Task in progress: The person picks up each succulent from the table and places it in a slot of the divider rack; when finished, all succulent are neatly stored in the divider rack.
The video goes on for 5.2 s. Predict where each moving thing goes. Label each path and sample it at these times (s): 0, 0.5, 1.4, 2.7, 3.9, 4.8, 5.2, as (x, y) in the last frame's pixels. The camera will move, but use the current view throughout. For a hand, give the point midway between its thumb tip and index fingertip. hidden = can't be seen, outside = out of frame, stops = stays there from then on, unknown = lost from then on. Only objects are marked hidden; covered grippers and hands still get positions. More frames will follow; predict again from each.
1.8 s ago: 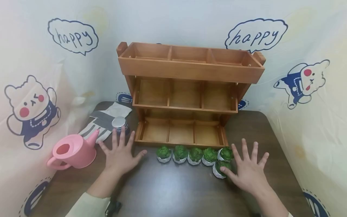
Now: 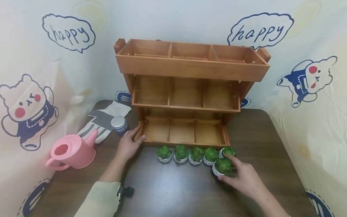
green succulent in white pot: (222, 168) (222, 158) (215, 137) (206, 135) stops
right hand: (217, 166) (218, 160) (210, 139) (201, 136) (203, 136) (212, 141) (216, 144)

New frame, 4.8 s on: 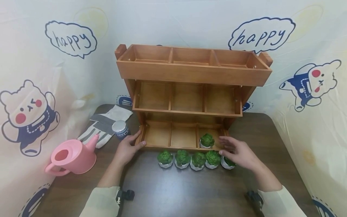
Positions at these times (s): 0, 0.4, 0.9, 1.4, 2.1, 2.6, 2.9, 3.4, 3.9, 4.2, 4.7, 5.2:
green succulent in white pot: (228, 162) (228, 162) (228, 162) (229, 160) (230, 162) (229, 158) (228, 157) (226, 153) (217, 149) (211, 146) (201, 144) (194, 142)
right hand: (214, 146) (218, 149) (222, 155) (225, 156) (226, 158) (225, 158) (223, 157) (223, 154) (213, 150) (206, 148) (196, 145) (188, 142)

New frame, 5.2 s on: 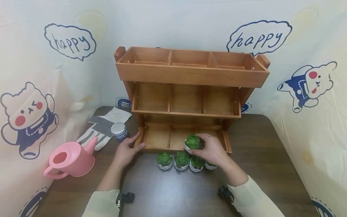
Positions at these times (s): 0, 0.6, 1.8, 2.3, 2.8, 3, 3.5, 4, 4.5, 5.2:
green succulent in white pot: (193, 143) (185, 141) (177, 141) stops
right hand: (187, 144) (180, 141) (173, 141) (173, 142) (175, 142) (176, 142) (180, 142) (185, 145) (191, 149) (203, 155)

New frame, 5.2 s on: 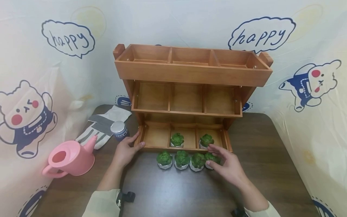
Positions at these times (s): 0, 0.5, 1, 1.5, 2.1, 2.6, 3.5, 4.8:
green succulent in white pot: (211, 160) (211, 160) (213, 159) (213, 159) (213, 161) (213, 161) (214, 157) (201, 145)
right hand: (203, 154) (210, 158) (210, 160) (208, 159) (208, 162) (208, 163) (210, 160) (198, 148)

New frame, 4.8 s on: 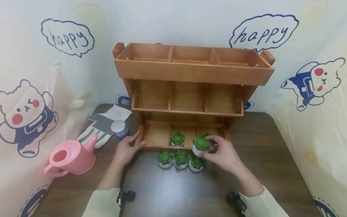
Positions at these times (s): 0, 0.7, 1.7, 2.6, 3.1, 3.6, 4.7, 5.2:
green succulent in white pot: (201, 145) (186, 142) (166, 137) (153, 134) (150, 135) (148, 136) stops
right hand: (198, 147) (183, 143) (162, 138) (150, 135) (147, 135) (144, 137) (147, 137) (149, 137)

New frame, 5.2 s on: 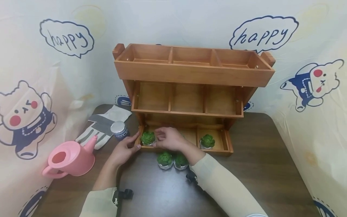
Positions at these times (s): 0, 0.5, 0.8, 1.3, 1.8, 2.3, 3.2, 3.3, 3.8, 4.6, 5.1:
green succulent in white pot: (196, 166) (196, 166) (196, 166) (196, 166) (196, 166) (196, 166) (198, 163) (198, 163) (198, 163) (199, 160) (203, 154)
right hand: (149, 139) (157, 139) (161, 140) (171, 142) (179, 146) (188, 152) (193, 163) (193, 163) (192, 164) (195, 161) (199, 155)

